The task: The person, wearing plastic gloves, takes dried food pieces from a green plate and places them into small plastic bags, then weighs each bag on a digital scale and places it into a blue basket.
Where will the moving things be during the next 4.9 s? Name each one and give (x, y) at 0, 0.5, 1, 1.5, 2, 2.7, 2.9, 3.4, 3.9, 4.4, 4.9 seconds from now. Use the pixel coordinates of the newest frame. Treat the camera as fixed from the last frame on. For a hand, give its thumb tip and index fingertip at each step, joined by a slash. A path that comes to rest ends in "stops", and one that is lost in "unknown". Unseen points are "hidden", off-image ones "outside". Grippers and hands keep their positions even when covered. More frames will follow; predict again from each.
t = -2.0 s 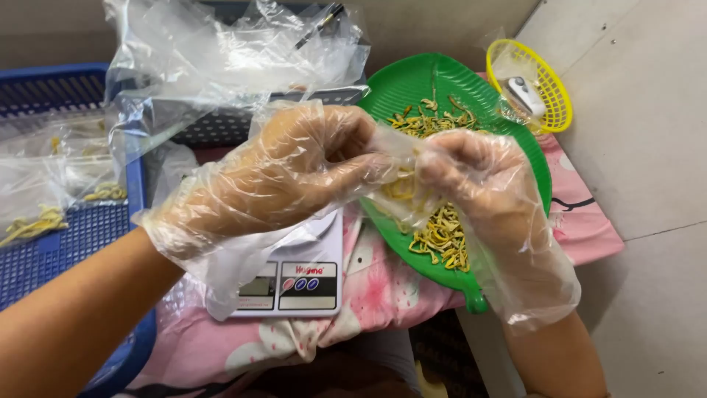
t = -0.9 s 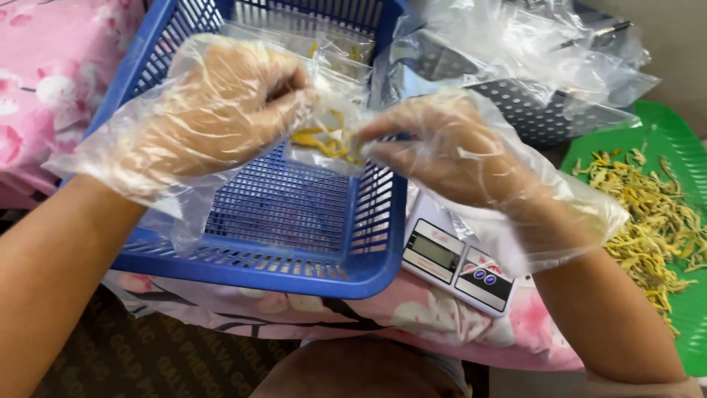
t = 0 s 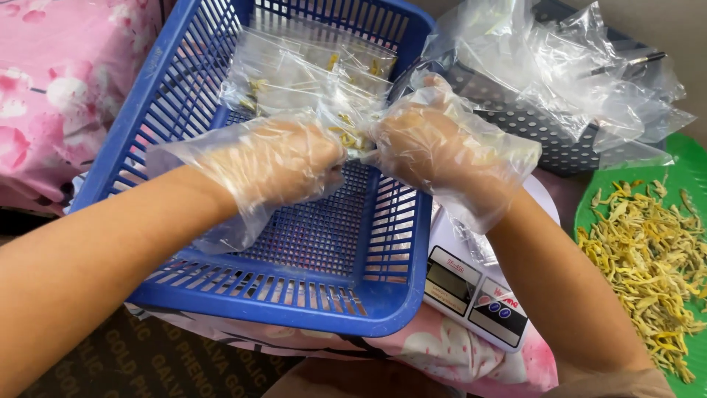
small clear zip bag of dried food: (348, 133) (355, 124) hidden hidden hidden (310, 122) stops
clear plastic bag: hidden hidden hidden hidden (593, 82) (569, 197) (638, 236) (698, 276) outside (700, 233) outside
left hand: (346, 176)/(324, 169) (346, 169)/(335, 149) (523, 156)/(552, 104) (573, 139)/(602, 90) (582, 87)/(584, 77) (611, 188)/(603, 153) (639, 238)/(621, 220) outside/(680, 210) outside (700, 151)/(678, 132) outside
right hand: (367, 141)/(367, 120) (389, 128)/(377, 104) (520, 129)/(510, 116) (605, 149)/(613, 127) (552, 142)/(592, 98) (567, 208)/(560, 196) (676, 224)/(652, 222) outside outside outside outside

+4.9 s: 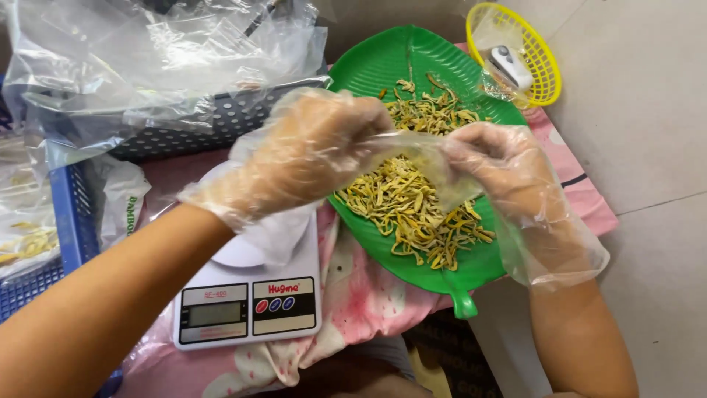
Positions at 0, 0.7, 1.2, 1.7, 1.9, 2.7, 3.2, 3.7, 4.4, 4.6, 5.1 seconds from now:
clear plastic bag: (425, 166) (438, 176) (418, 195) (408, 194) (419, 196) (405, 201) (402, 205) (403, 208) (392, 209) (394, 199) (412, 180)
left hand: (402, 144)/(381, 146) (452, 254)/(427, 161) (433, 183)/(397, 183) (395, 188)/(387, 183) (424, 205)/(412, 180) (403, 196)/(406, 168) (406, 169)/(398, 184) (413, 169)/(400, 185) (417, 169)/(401, 188) (418, 154)/(404, 161) (395, 211)/(379, 184)
right hand: (445, 149)/(445, 151) (467, 134)/(450, 161) (426, 189)/(407, 200) (426, 188)/(419, 193) (427, 187)/(423, 194) (432, 189)/(443, 192) (442, 180)/(433, 193) (453, 218)/(449, 222) (398, 235)/(401, 235) (409, 202)/(389, 181) (481, 153)/(453, 200)

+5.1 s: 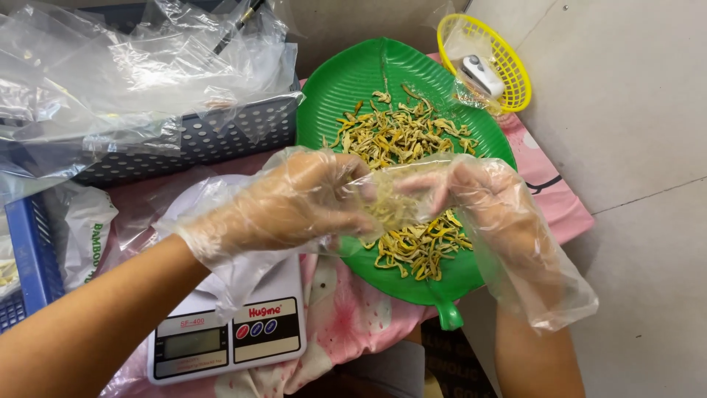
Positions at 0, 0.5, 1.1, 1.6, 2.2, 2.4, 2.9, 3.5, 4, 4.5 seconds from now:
clear plastic bag: (392, 199) (374, 205) (396, 185) (385, 199) (385, 208) (388, 205) (386, 188) (385, 191) (400, 201) (398, 202)
pinch of dried yellow food strips: hidden hidden hidden hidden hidden hidden (431, 193) (449, 197) (440, 174) (408, 187)
left hand: (377, 230)/(360, 203) (362, 219)/(344, 198) (410, 214)/(395, 161) (385, 226)/(382, 174) (374, 237)/(373, 201) (366, 233)/(359, 208) (369, 216)/(353, 202) (370, 218)/(353, 200) (386, 226)/(373, 214) (391, 223)/(382, 207)
right hand: (457, 171)/(434, 217) (423, 199)/(411, 224) (383, 192)/(392, 223) (397, 218)/(400, 217) (408, 225)/(397, 193) (395, 238)/(399, 203) (429, 195)/(426, 186) (453, 194)/(444, 179) (442, 181)/(452, 157) (413, 192)/(441, 183)

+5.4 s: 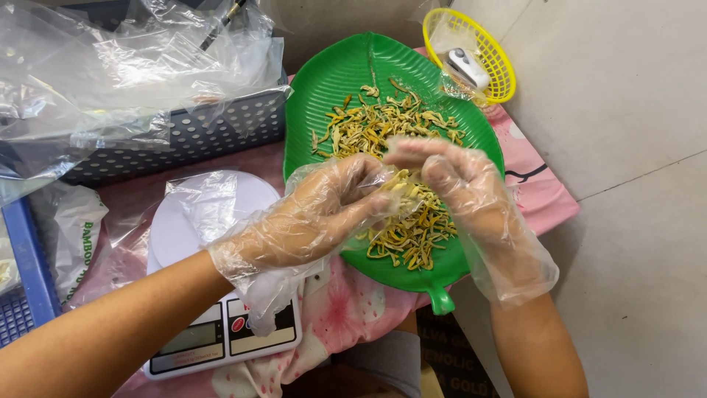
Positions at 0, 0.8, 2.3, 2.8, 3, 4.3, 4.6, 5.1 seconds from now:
clear plastic bag: (392, 199) (396, 205) (363, 206) (397, 164) (402, 164) (449, 117) (431, 96) (356, 134)
pinch of dried yellow food strips: (398, 190) (398, 201) (361, 211) (397, 181) (401, 183) (446, 154) (421, 131) (373, 196)
left hand: (388, 199)/(375, 202) (387, 200)/(387, 193) (368, 165)/(403, 150) (401, 228)/(393, 160) (414, 227)/(405, 150) (407, 216)/(395, 230) (414, 152)/(409, 182) (367, 80)/(393, 91)
right hand: (429, 170)/(393, 147) (430, 186)/(430, 191) (381, 215)/(380, 196) (428, 153)/(443, 156) (426, 141)/(448, 146) (517, 55)/(538, 63) (495, 44)/(484, 77) (415, 158)/(404, 172)

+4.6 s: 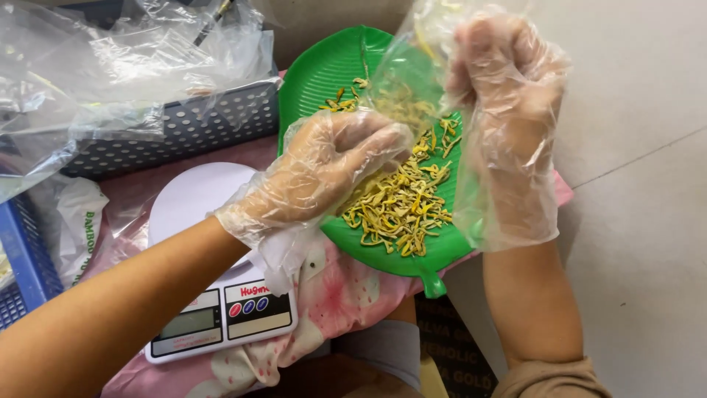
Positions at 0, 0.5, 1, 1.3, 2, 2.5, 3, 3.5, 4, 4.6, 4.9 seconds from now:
clear plastic bag: (414, 77) (344, 119) (383, 135) (378, 134) (393, 105) (394, 126) (382, 124) (384, 122) (365, 95) (384, 106) (395, 115)
pinch of dried yellow food strips: (407, 113) (362, 179) (382, 214) (371, 213) (401, 185) (387, 185) (369, 188) (374, 194) (368, 173) (374, 185) (372, 198)
left hand: (399, 133)/(397, 164) (348, 61)/(379, 75) (383, 51)/(411, 98) (374, 28)/(406, 69) (388, 141)/(382, 157) (368, 92)/(358, 113) (362, 77)/(354, 95) (358, 65)/(346, 79) (391, 136)/(385, 139) (397, 134)/(382, 158) (330, 73)/(339, 36)
right hand: (473, 24)/(467, 58) (403, 142)/(393, 156) (433, 146)/(382, 136) (379, 148)/(346, 152) (452, 88)/(408, 83) (401, 151)/(410, 157) (388, 186)/(409, 184) (397, 178)/(410, 171) (405, 158)/(407, 146) (399, 163)/(380, 155) (402, 171)/(370, 163)

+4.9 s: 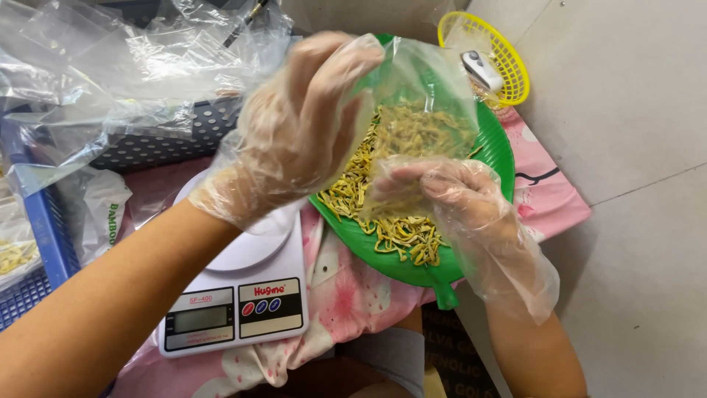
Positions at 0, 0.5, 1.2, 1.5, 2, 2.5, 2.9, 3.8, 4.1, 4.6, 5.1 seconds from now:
clear plastic bag: (418, 127) (399, 208) (419, 195) (428, 201) (463, 137) (444, 167) (453, 169) (425, 179) (420, 197) stops
pinch of dried yellow food strips: (389, 208) (383, 267) (401, 234) (416, 239) (510, 79) (503, 118) (528, 102) (485, 131) (470, 144) (451, 162) (446, 138)
left hand: (356, 83)/(370, 49) (413, 158)/(413, 154) (448, 192)/(458, 69) (407, 158)/(442, 147) (425, 190)/(409, 191) (358, 262)/(331, 267) (326, 288)/(303, 276) (455, 122)/(398, 131) (454, 129)/(428, 127) (453, 76)/(431, 98) (468, 150)/(444, 116)
right hand: (421, 182)/(389, 173) (424, 250)/(390, 236) (435, 213)/(399, 187) (479, 219)/(425, 198) (623, 84)/(531, 26) (579, 91)/(525, 65) (606, 90)/(571, 42) (575, 101)/(541, 73) (533, 108)/(494, 83) (510, 118)/(466, 146) (474, 142)/(451, 128)

